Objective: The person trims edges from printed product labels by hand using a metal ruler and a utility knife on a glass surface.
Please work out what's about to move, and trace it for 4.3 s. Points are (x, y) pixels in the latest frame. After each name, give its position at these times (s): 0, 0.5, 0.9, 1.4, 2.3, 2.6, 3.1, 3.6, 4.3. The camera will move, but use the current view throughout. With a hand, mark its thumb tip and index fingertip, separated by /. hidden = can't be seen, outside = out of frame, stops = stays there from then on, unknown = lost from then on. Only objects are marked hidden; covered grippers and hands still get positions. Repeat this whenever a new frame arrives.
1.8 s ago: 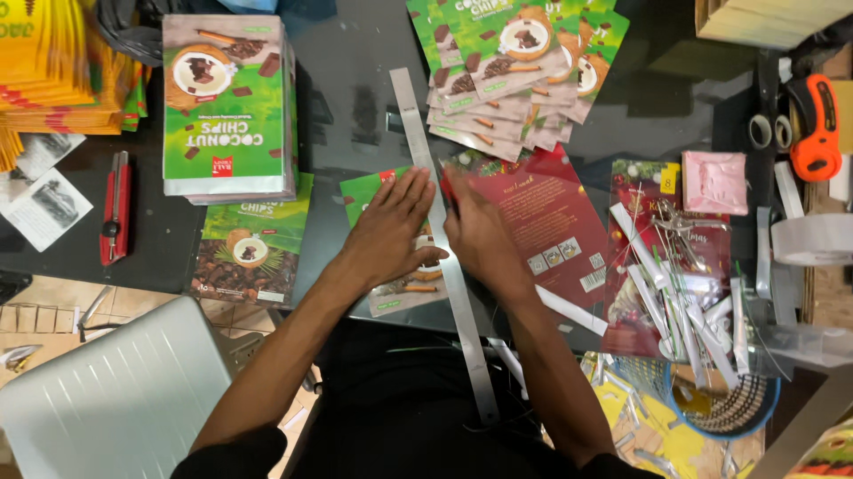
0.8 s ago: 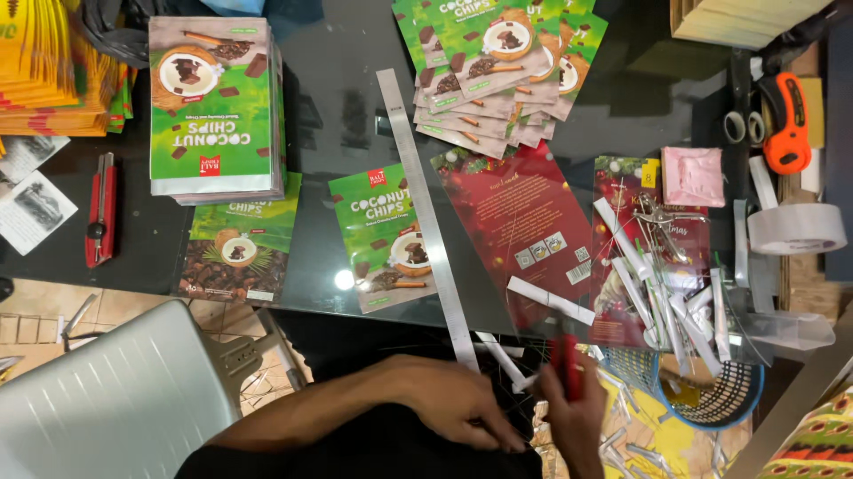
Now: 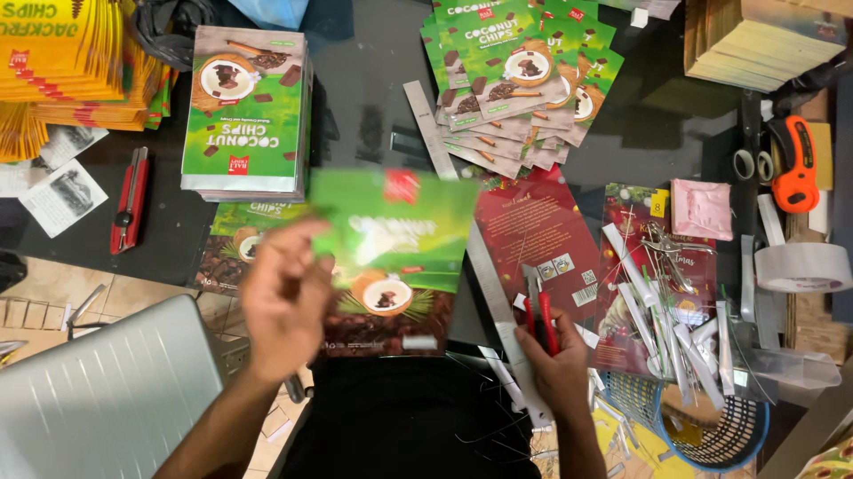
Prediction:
long metal ruler: (477, 254) (452, 269) (444, 264) (441, 256) (442, 252) (444, 254) (444, 255) (445, 255) (467, 241)
red utility knife: (540, 314) (500, 346) (491, 344) (490, 341) (499, 317) (457, 201) (468, 305) (635, 377) (535, 314)
green coconut chips label: (391, 263) (396, 257) (398, 247) (396, 247) (394, 245) (396, 245) (393, 247) (399, 245) (390, 319)
white offcut strip: (566, 326) (566, 326) (566, 326) (566, 326) (566, 326) (566, 326) (566, 326) (581, 330) (631, 370)
left hand: (323, 257)/(326, 230) (423, 254)/(431, 205) (438, 252)/(435, 198) (441, 252)/(437, 197) (450, 295)/(436, 195) (456, 295)/(439, 197) (447, 283)/(436, 195) (507, 406)/(548, 337) (411, 374)/(422, 344)
right hand: (518, 334)/(530, 313) (480, 358)/(491, 341) (471, 355)/(481, 334) (468, 352)/(481, 333) (488, 330)/(497, 303) (455, 227)/(458, 179) (471, 352)/(469, 296) (608, 381)/(630, 368) (519, 331)/(528, 316)

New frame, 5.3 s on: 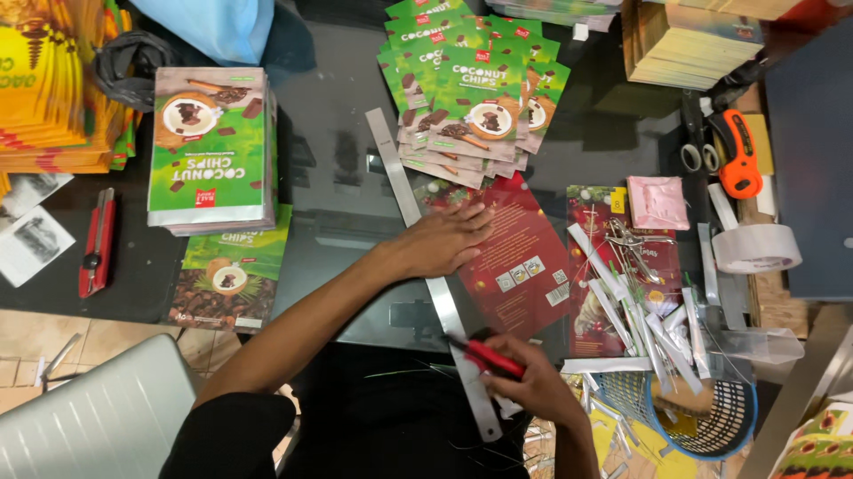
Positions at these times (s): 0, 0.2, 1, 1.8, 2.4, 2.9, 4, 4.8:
long metal ruler: (435, 279) (422, 295) (436, 280) (429, 274) (425, 268) (426, 267) (430, 265) (416, 273)
red utility knife: (488, 357) (453, 383) (482, 352) (483, 354) (484, 355) (482, 356) (467, 329) (476, 346)
green coconut chips label: (208, 146) (208, 146) (213, 187) (375, 279) (375, 278) (375, 277) (378, 280) (359, 279)
left hand: (479, 253)/(492, 228) (503, 257)/(509, 224) (227, 248)/(244, 227) (427, 292)/(422, 241) (441, 303)/(418, 229) (442, 302)/(419, 229) (442, 319)/(419, 231) (382, 282)/(368, 247)
right hand: (483, 385)/(482, 357) (454, 405)/(450, 383) (474, 373)/(483, 347) (468, 371)/(479, 350) (468, 370)/(484, 348) (468, 370)/(482, 347) (474, 368)/(466, 320) (457, 364)/(466, 349)

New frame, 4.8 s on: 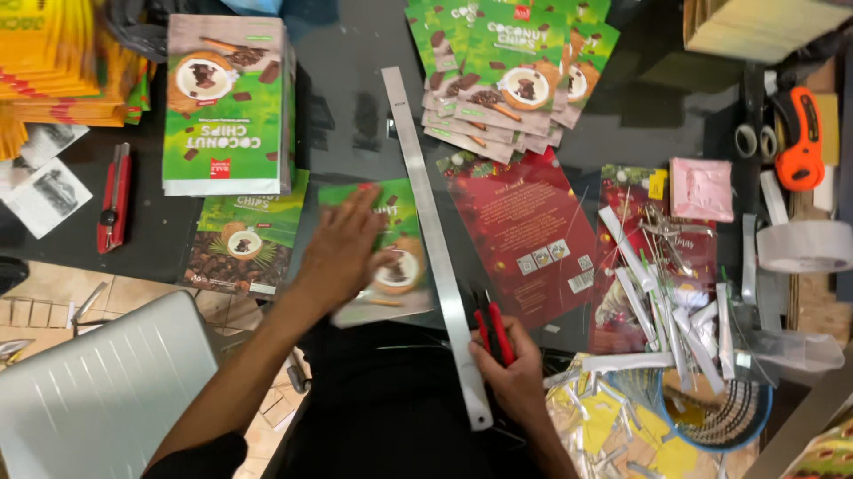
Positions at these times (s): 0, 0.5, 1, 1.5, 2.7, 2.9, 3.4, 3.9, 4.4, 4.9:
red utility knife: (493, 329) (496, 335) (495, 336) (503, 328) (567, 381) (523, 351) (493, 336) stops
green coconut chips label: (376, 253) (383, 245) (384, 241) (383, 241) (386, 239) (386, 239) (355, 256) (358, 253) stops
left hand: (399, 257)/(387, 219) (424, 246)/(423, 192) (439, 256)/(419, 186) (440, 259)/(420, 187) (462, 346)/(488, 341) (414, 331)/(463, 322) (419, 270)/(398, 233) (437, 276)/(416, 205) stops
right hand: (472, 345)/(482, 331) (477, 349)/(489, 331) (478, 346)/(488, 331) (491, 341)/(500, 319) (548, 392)/(562, 377) (503, 362)/(509, 343) (473, 353)/(486, 335) (469, 346)/(480, 323) stops

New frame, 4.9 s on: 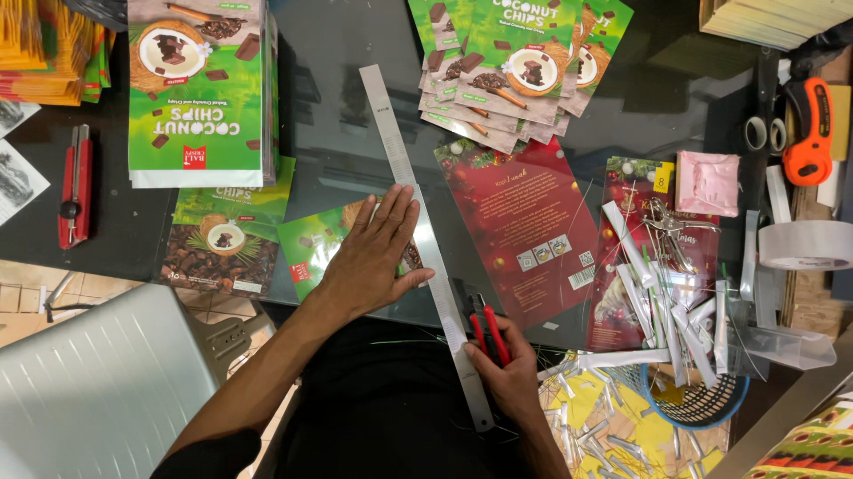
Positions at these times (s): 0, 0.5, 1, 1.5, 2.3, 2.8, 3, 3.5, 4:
long metal ruler: (426, 247) (425, 249) (431, 249) (434, 247) (442, 275) (461, 272) (472, 271) (458, 270) (441, 272)
red utility knife: (489, 334) (494, 292) (439, 224) (548, 388) (494, 335) (522, 321) (540, 315) (512, 318) (489, 336)
green coconut chips label: (353, 247) (352, 250) (354, 251) (358, 249) (368, 293) (374, 321) (392, 315) (388, 284) (387, 257)
left hand: (435, 275)/(419, 201) (435, 274)/(419, 202) (429, 283)/(422, 204) (440, 270)/(421, 199) (404, 318)/(397, 233) (384, 323)/(395, 301) (309, 329)/(343, 311) (380, 280)/(390, 249) (425, 246)/(423, 192)
right hand: (467, 348)/(480, 320) (485, 309)/(494, 270) (438, 249)/(430, 198) (537, 406)/(546, 371) (481, 355)/(482, 330) (501, 346)/(510, 312) (516, 341)/(524, 313) (494, 341)/(502, 308) (472, 355)/(482, 328)

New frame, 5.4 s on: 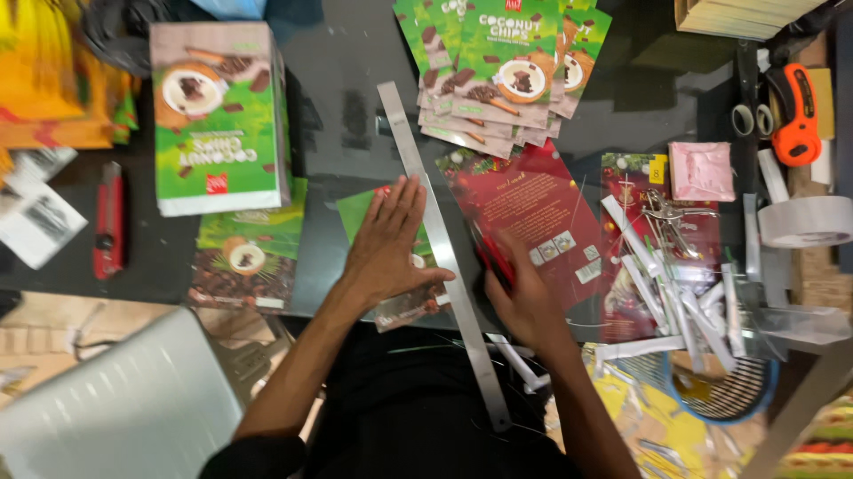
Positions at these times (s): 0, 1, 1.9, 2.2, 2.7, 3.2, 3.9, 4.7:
long metal ruler: (444, 255) (443, 251) (448, 249) (452, 254) (452, 254) (452, 254) (485, 241) (486, 245)
red utility knife: (492, 255) (442, 200) (503, 364) (609, 386) (739, 452) outside (562, 318) (581, 313)
green coconut chips label: (393, 255) (397, 256) (393, 255) (397, 251) (397, 251) (397, 251) (395, 303) (495, 39)
bunch of white offcut strips: (673, 295) (673, 295) (673, 295) (673, 295) (705, 317) hidden hidden hidden
left hand: (460, 282)/(425, 190) (451, 282)/(429, 191) (446, 262)/(430, 191) (484, 313)/(488, 235) (630, 289)/(622, 221) (667, 444)/(666, 438) (444, 336)/(425, 303) (404, 144)/(397, 91)
right hand: (484, 275)/(491, 225) (445, 232)/(437, 179) (504, 405)/(500, 356) (585, 397)/(601, 374) (719, 431)/(737, 435) (774, 461)/outside (536, 339)/(546, 312) (555, 327)/(559, 316)

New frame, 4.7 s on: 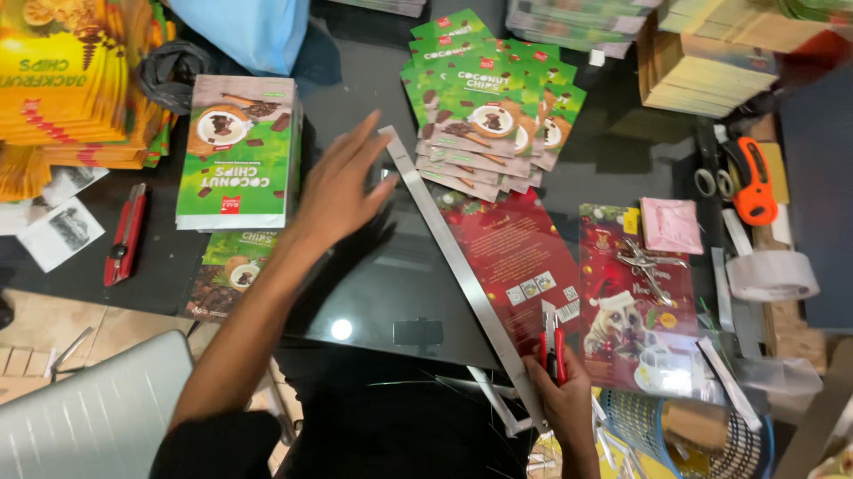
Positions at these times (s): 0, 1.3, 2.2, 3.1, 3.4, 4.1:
long metal ruler: (467, 279) (458, 281) (426, 266) stops
red utility knife: (553, 349) (547, 357) (491, 365) (435, 244) (454, 311) (501, 376)
green coconut chips label: (236, 152) (363, 271) (368, 268) (359, 265) (368, 270) (362, 280)
left hand: (393, 180)/(390, 135) (415, 300)/(435, 279) (441, 314)/(423, 237) (433, 316)/(421, 237) (438, 318)/(425, 240) (394, 293)/(381, 271)
right hand: (528, 361)/(533, 351) (517, 375)/(527, 362) (466, 375)/(477, 353) (437, 282)/(432, 236) (457, 341)/(449, 295) (484, 388)/(490, 376)

